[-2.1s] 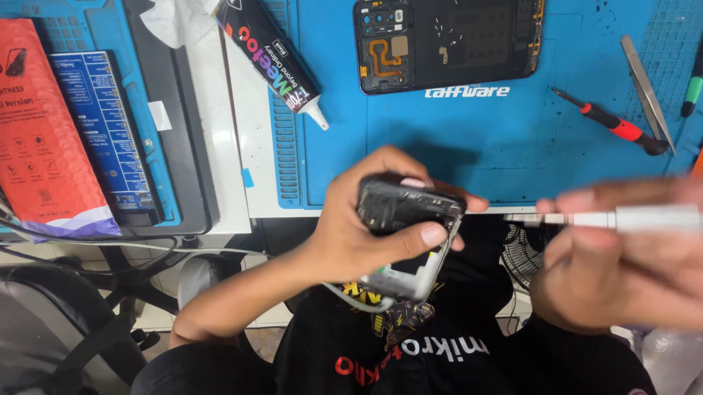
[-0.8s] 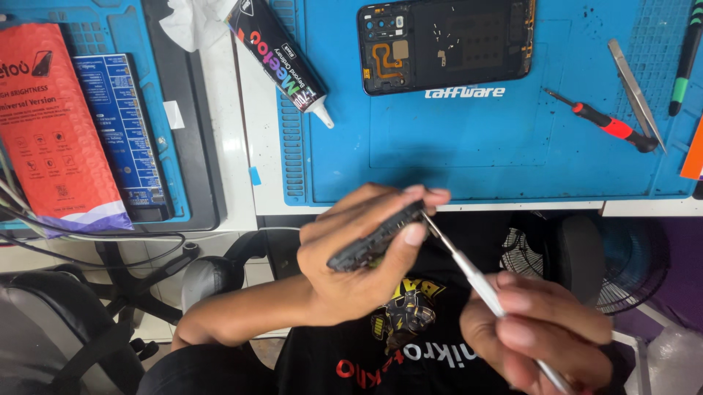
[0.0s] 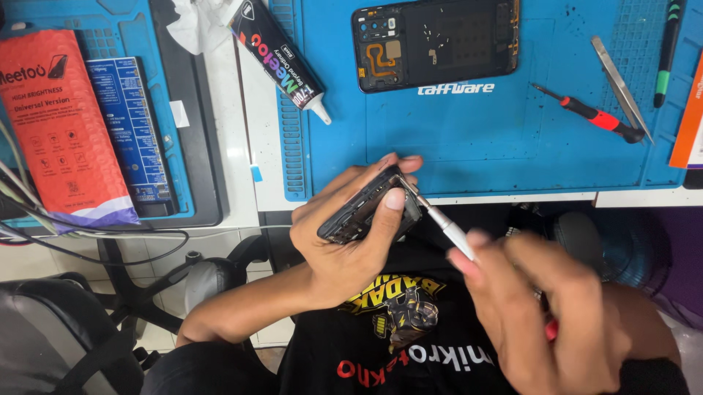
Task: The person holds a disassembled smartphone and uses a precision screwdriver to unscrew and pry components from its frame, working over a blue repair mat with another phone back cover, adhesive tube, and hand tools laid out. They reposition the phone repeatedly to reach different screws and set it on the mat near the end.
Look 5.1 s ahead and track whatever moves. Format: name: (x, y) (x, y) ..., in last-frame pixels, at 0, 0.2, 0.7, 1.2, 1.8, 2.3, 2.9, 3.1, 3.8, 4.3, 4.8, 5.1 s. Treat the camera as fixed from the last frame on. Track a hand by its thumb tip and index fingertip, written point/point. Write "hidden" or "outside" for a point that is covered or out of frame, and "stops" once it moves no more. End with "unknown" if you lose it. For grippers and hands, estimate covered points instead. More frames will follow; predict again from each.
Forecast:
disassembled black smartphone: (368, 211) (363, 208) (369, 211) (361, 206) (360, 206) (360, 208) (358, 207) (363, 209) (363, 214) (367, 214) (368, 213) (385, 247)
silver precision screwdriver with red cap: (472, 253) (470, 248) (479, 262) (480, 247) (455, 244) (468, 247) (461, 247) (459, 245) (461, 247) (461, 245) (463, 242) (601, 256)
left hand: (398, 188)/(394, 152) (393, 183)/(390, 147) (396, 187)/(393, 152) (388, 180)/(385, 150) (387, 181)/(386, 152) (387, 183)/(384, 154) (386, 182)/(384, 154) (390, 185)/(388, 155) (391, 190)/(390, 161) (394, 190)/(392, 160) (397, 189)/(398, 161) (397, 200)/(413, 158)
right hand: (457, 247)/(495, 229) (457, 247)/(486, 225) (432, 240)/(475, 214) (465, 245)/(488, 224) (456, 257)/(472, 237) (444, 252)/(484, 247) (446, 251)/(484, 234) (418, 239)/(462, 219) (452, 256)/(480, 230) (469, 255)/(497, 244) (462, 250)/(485, 224) (578, 276)/(593, 282)

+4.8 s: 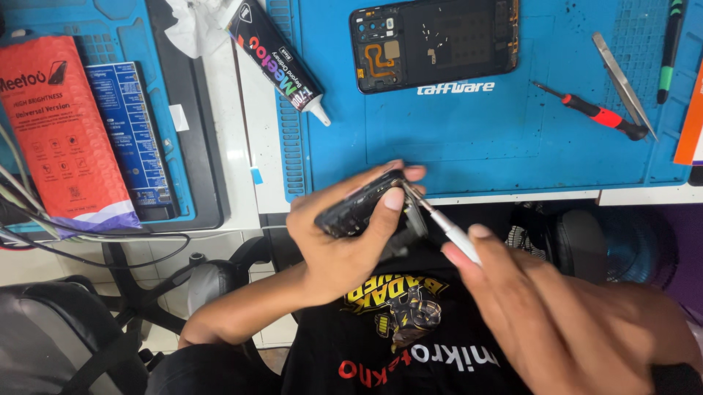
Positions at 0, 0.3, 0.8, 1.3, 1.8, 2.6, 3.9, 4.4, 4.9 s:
disassembled black smartphone: (369, 214) (386, 249) (382, 262) (390, 245) (392, 200) (394, 193) stops
silver precision screwdriver with red cap: (465, 244) (606, 256) (618, 232) (651, 130) outside outside (501, 158) (478, 168) (487, 137)
left hand: (397, 190)/(399, 162) (398, 201)/(413, 158) (393, 212)/(435, 169) (403, 189)/(423, 144) (401, 150)/(416, 142) (404, 148)/(402, 122) stops
right hand: (464, 251)/(487, 225) (583, 276)/(598, 282) (610, 264)/(619, 284) outside/(642, 116) outside outside (460, 143)/(496, 117) (445, 141)/(462, 131) (446, 131)/(466, 113)

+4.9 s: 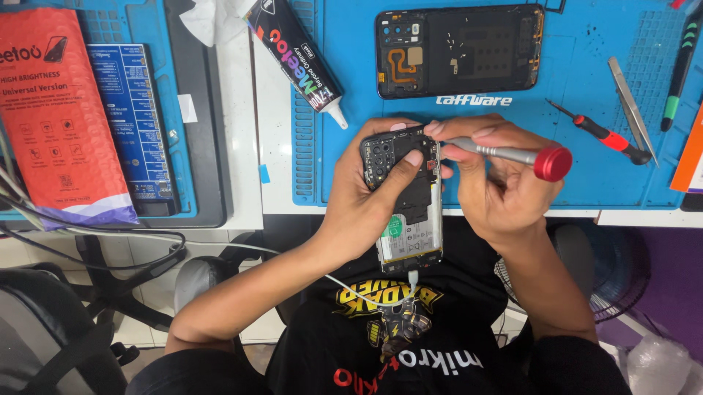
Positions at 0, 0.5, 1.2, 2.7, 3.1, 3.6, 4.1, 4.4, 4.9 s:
silver precision screwdriver with red cap: (503, 154) (487, 139) (501, 162) (560, 7) (570, 74) (540, 135) (538, 138) (523, 162) (484, 186)
left hand: (417, 156)/(415, 132) (414, 155)/(412, 133) (415, 159)/(413, 140) (417, 161)/(415, 125) (421, 161)/(426, 140) (422, 166)/(434, 145) stops
right hand: (460, 143)/(485, 128) (487, 138)/(519, 127) (480, 182)/(536, 161) (564, 16)/outside (578, 78)/(683, 34) (535, 131)/(640, 99) (522, 141)/(635, 113) (510, 159)/(623, 142) (470, 180)/(522, 196)

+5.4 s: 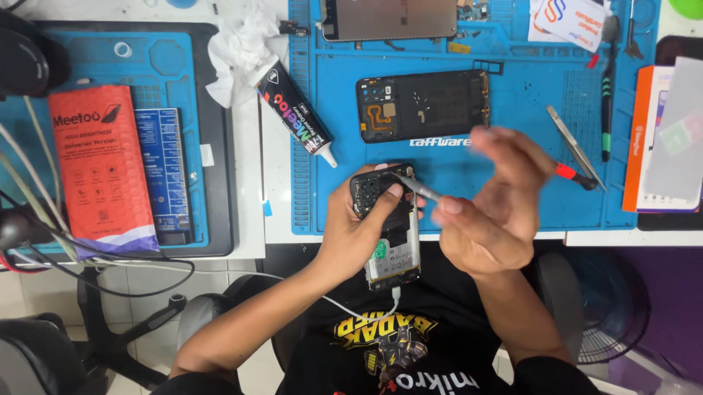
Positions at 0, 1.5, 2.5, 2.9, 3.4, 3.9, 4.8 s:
disassembled black smartphone: (387, 225) (387, 226) (391, 219) (393, 219) (394, 219) (395, 220) (402, 219)
silver precision screwdriver with red cap: (435, 197) (488, 54) (487, 123) (455, 165) (451, 164) (435, 189) (459, 199)
left hand: (398, 188)/(407, 182) (347, 163)/(410, 158) (345, 161)/(414, 151) (344, 161)/(413, 150) (343, 160)/(414, 151) (361, 176)/(396, 160) (384, 194)/(381, 143)
right hand: (425, 209)/(438, 203) (505, 43)/(535, 14) (488, 122)/(560, 84) (457, 168)/(531, 139) (453, 167)/(522, 141) (437, 192)/(483, 184) (469, 220)/(513, 205)

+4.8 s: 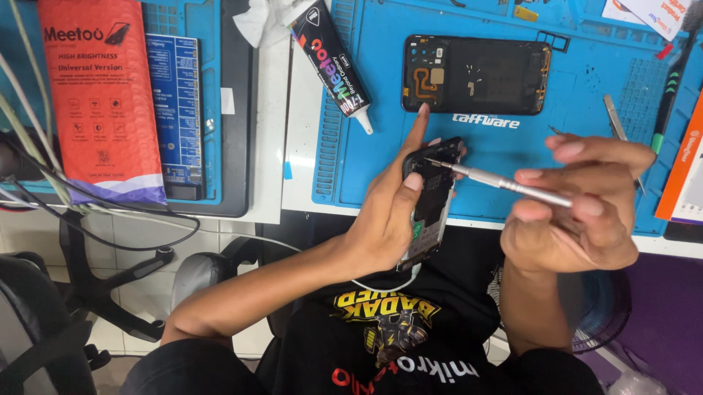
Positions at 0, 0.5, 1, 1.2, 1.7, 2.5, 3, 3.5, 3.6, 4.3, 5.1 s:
disassembled black smartphone: (431, 200) (433, 193) (443, 223) (442, 224) (448, 233) (463, 258) (464, 264) (459, 257) (460, 258) (444, 256) (415, 199)
silver precision screwdriver with red cap: (511, 187) (560, 217) (587, 259) (588, 258) (587, 271) (512, 354) (500, 364) (501, 331) (512, 323) (612, 261) (557, 39)
left hand: (417, 170)/(418, 114) (433, 216)/(399, 130) (451, 267)/(409, 162) (444, 275)/(401, 165) (446, 283)/(414, 165) (427, 274)/(473, 201) (423, 281)/(481, 223) (432, 254)/(474, 190) (435, 249)/(475, 189) (422, 212)/(472, 167) (376, 135)/(451, 142)
right hand: (512, 210)/(581, 201) (584, 224)/(683, 236) (635, 302)/(645, 262) (657, 288)/(622, 248) (642, 314)/(630, 276) (640, 381)/(528, 334) (609, 388)/(505, 346) (552, 345)/(532, 334) (536, 359)/(535, 345) (638, 271)/(655, 261) (592, 30)/(609, 25)

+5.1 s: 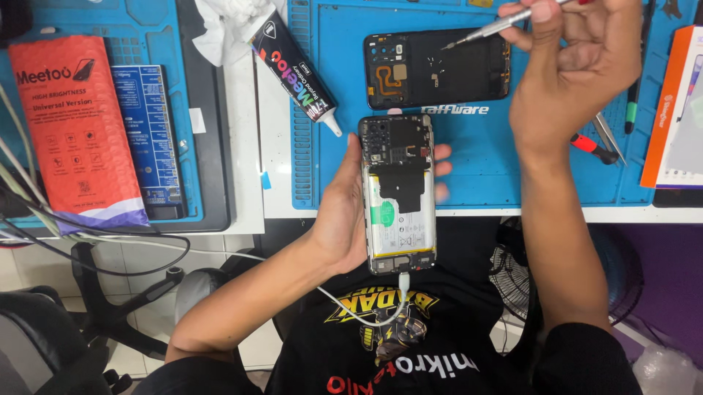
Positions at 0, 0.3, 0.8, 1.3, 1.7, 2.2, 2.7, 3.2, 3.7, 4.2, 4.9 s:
disassembled black smartphone: (398, 193) (405, 207) (412, 192) (425, 193) (426, 191) (424, 181) (428, 181) (428, 181) (430, 181) (432, 185) (437, 188)
silver precision screwdriver with red cap: (514, 20) (503, 23) (553, 59) (535, 217) (528, 226) (526, 228) (533, 239) (530, 240) (532, 246) (547, 210) (538, 197)
left hand: (352, 134)/(427, 133) (373, 155)/(437, 148) (401, 174)/(431, 139) (409, 186)/(429, 145) (410, 187)/(433, 151) (409, 185)/(435, 157) (412, 194)/(427, 165) (410, 195)/(426, 165) (412, 197)/(427, 166) (412, 202)/(426, 167) (417, 207)/(427, 170)
right hand: (545, 8)/(562, 1) (529, 4)/outside (563, 74)/(653, 24) (540, 211)/(684, 238) (531, 226)/(676, 262) (530, 227)/(671, 271) (538, 234)/(686, 287) (534, 238)/(677, 293) (535, 243)/(676, 300) (555, 209)/(676, 208) (541, 197)/(658, 182)

